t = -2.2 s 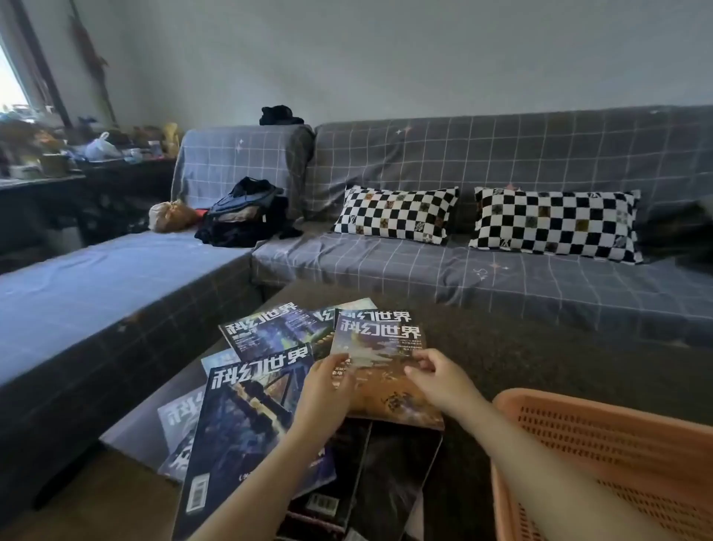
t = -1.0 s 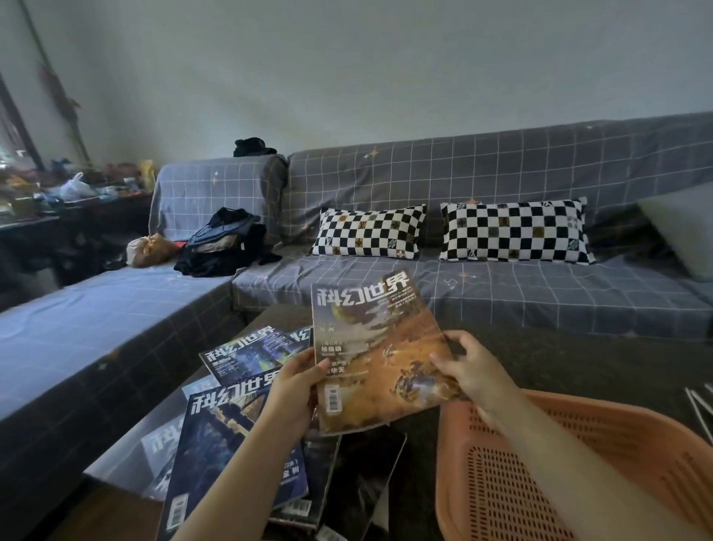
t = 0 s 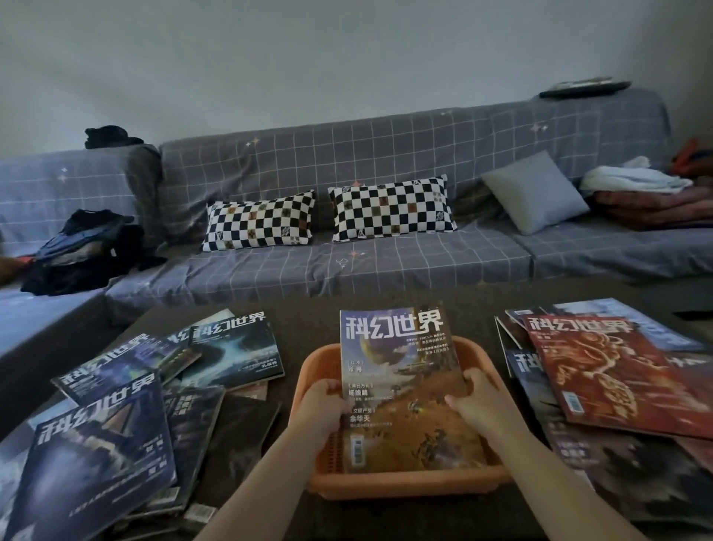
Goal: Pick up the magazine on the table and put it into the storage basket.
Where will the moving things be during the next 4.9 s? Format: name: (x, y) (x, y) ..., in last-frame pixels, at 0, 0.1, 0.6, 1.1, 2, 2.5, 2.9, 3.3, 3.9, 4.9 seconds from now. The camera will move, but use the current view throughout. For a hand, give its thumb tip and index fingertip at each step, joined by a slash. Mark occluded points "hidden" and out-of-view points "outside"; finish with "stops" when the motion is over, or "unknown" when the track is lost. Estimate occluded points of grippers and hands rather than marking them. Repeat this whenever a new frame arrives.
orange desert cover magazine: (403, 388) (404, 391) (404, 390) (418, 379) (418, 379) (418, 379) (418, 379) (418, 379) hidden hidden
dark blue spaceship cover magazine: (98, 455) (98, 455) (98, 455) (98, 455) (103, 454) (118, 478) (127, 439) (261, 371) (405, 375) (403, 388)
left hand: (351, 402)/(343, 386) (351, 400)/(342, 382) (355, 393)/(351, 383) (267, 379)/(265, 356) (105, 478)/(70, 484) (64, 522)/(41, 529) (50, 495)/(33, 490) (193, 408)/(183, 396) (361, 383)/(345, 369) (350, 399)/(355, 410)
right hand: (445, 392)/(456, 372) (444, 398)/(457, 381) (442, 391)/(458, 370) (312, 378)/(314, 363) (160, 459)/(176, 438) (181, 467)/(192, 462) (205, 447)/(210, 432) (311, 380)/(314, 360) (443, 386)/(444, 379) (442, 405)/(444, 411)

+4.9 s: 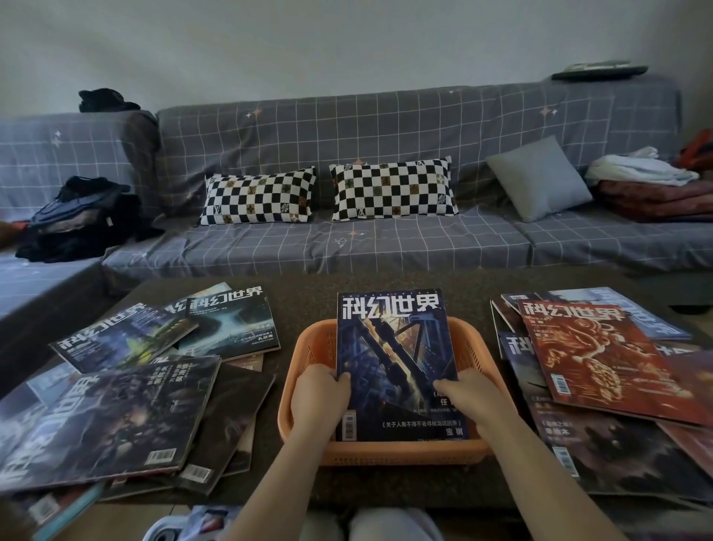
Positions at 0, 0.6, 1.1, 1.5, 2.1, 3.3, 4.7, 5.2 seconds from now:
dark wolf creature cover magazine: (120, 418) (120, 418) (120, 418) (120, 418) (111, 421) (357, 322) (395, 364) (398, 360)
left hand: (344, 372)/(348, 383) (330, 350)/(322, 333) (192, 384)/(195, 374) (153, 419)/(140, 410) (140, 432)/(124, 419) (312, 341)/(304, 312) (350, 372)/(355, 371) (325, 351)/(314, 326)
right hand: (433, 381)/(435, 386) (387, 347)/(392, 330) (224, 384)/(223, 372) (199, 416)/(220, 396) (177, 415)/(187, 398) (421, 348)/(422, 325) (433, 382)/(432, 386) (390, 362)/(402, 328)

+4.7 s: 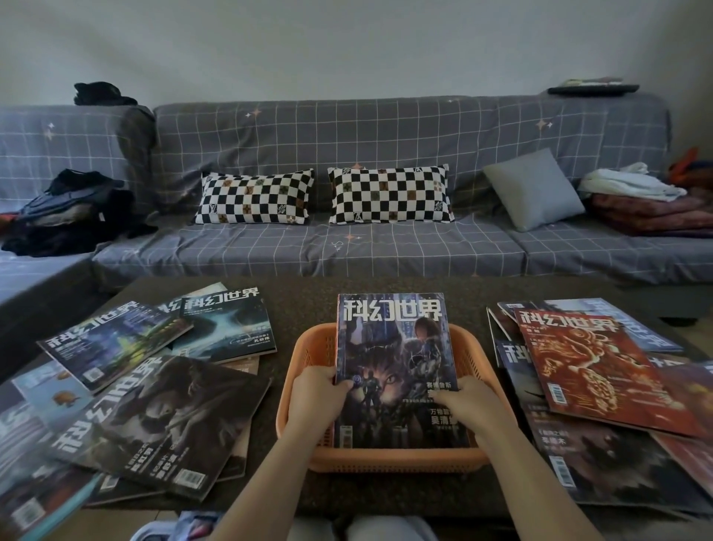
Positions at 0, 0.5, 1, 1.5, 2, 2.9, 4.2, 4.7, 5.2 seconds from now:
dark brown armored figure cover magazine: (187, 422) (187, 422) (187, 422) (156, 415) (149, 410) (224, 372) (396, 372) (396, 373) (412, 345)
left hand: (349, 377)/(354, 376) (326, 355)/(314, 330) (179, 403)/(165, 386) (125, 448)/(103, 441) (157, 433)/(110, 434) (136, 396)/(123, 345) (346, 365)/(349, 354) (354, 359)/(361, 360) (267, 325)/(266, 314)
right hand: (433, 389)/(432, 393) (391, 368)/(403, 334) (204, 406)/(207, 371) (184, 443)/(200, 402) (181, 442)/(198, 405) (277, 374)/(302, 348) (436, 380)/(446, 368) (432, 368)/(440, 356) (308, 323)/(319, 299)

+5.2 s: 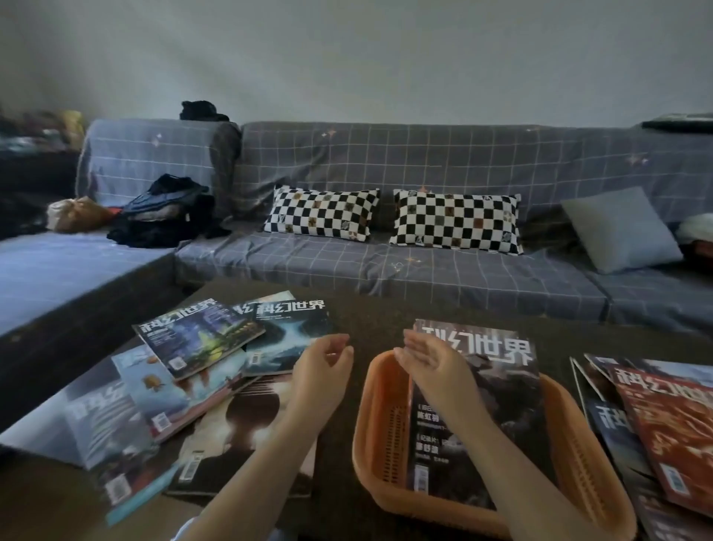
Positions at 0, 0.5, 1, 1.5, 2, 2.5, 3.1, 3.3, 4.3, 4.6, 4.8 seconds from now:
teal light beam cover magazine: (287, 332) (287, 332) (301, 342) (330, 332) (441, 345) (475, 394) (468, 407) (466, 407) (460, 403) (460, 398) (470, 381)
left hand: (348, 345)/(346, 332) (265, 347)/(257, 344) (270, 348)/(267, 360) (283, 353)/(283, 356) (384, 381)/(382, 371) (427, 415)/(430, 404) (420, 421)/(423, 409) (430, 423)/(434, 417) (449, 428)/(438, 421) (446, 418)/(425, 401) (430, 394)/(426, 366)
right hand: (393, 350)/(402, 326) (315, 341)/(329, 338) (322, 344)/(333, 346) (362, 340)/(371, 340) (490, 391)/(505, 358) (530, 438)/(540, 427) (515, 446)/(530, 433) (521, 446)/(519, 444) (519, 436)/(515, 442) (504, 430)/(510, 416) (488, 406)/(516, 368)

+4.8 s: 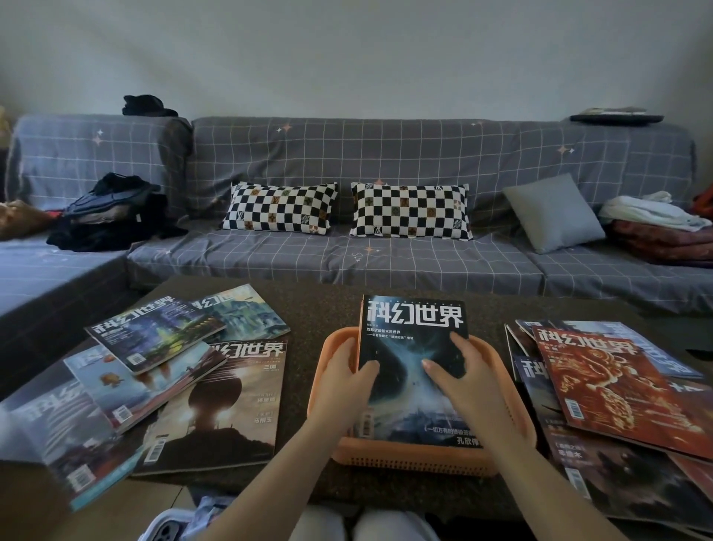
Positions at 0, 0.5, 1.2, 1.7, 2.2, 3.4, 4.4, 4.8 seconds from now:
purple-green forest cover magazine: (156, 331) (156, 331) (160, 329) (173, 337) (236, 330) (412, 360) (411, 374) (412, 372)
left hand: (374, 358)/(371, 335) (235, 327)/(237, 316) (159, 350)/(144, 353) (149, 360)/(135, 364) (175, 383)/(174, 371) (366, 374)/(364, 354) (374, 381)/(383, 379) (368, 374)/(381, 362)
right hand: (422, 362)/(447, 330) (265, 320)/(265, 309) (210, 328)/(225, 315) (207, 335)/(227, 327) (269, 346)/(277, 331) (455, 387)/(460, 359) (449, 384)/(447, 378) (444, 369)/(462, 346)

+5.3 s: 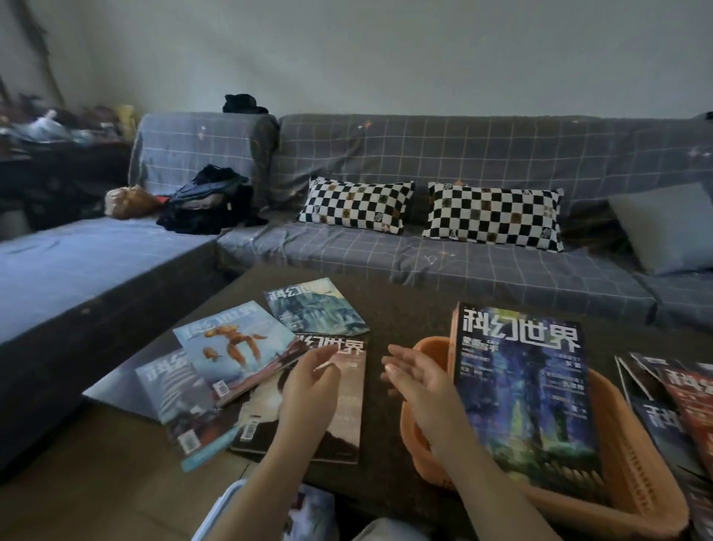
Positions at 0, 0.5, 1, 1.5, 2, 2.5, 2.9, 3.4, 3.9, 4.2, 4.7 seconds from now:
light blue orange robot cover magazine: (237, 347) (237, 347) (238, 345) (243, 353) (317, 327) (501, 336) (547, 375) (530, 388) (527, 394) stops
left hand: (336, 363)/(337, 342) (240, 382)/(241, 370) (219, 366)/(206, 364) (220, 392)/(217, 383) (269, 382)/(272, 363) (442, 377)/(443, 364) (499, 402)/(482, 385) (463, 399)/(464, 389) (466, 398)/(471, 400) (463, 397)/(475, 413) (465, 399)/(476, 413)
right hand: (387, 366)/(388, 347) (295, 370)/(297, 359) (289, 346)/(305, 337) (296, 370)/(307, 365) (357, 358)/(365, 341) (535, 380)/(548, 353) (580, 413)/(603, 375) (570, 431)/(582, 411) (569, 428)/(567, 427) (573, 429)/(570, 438) (570, 433)/(572, 435)

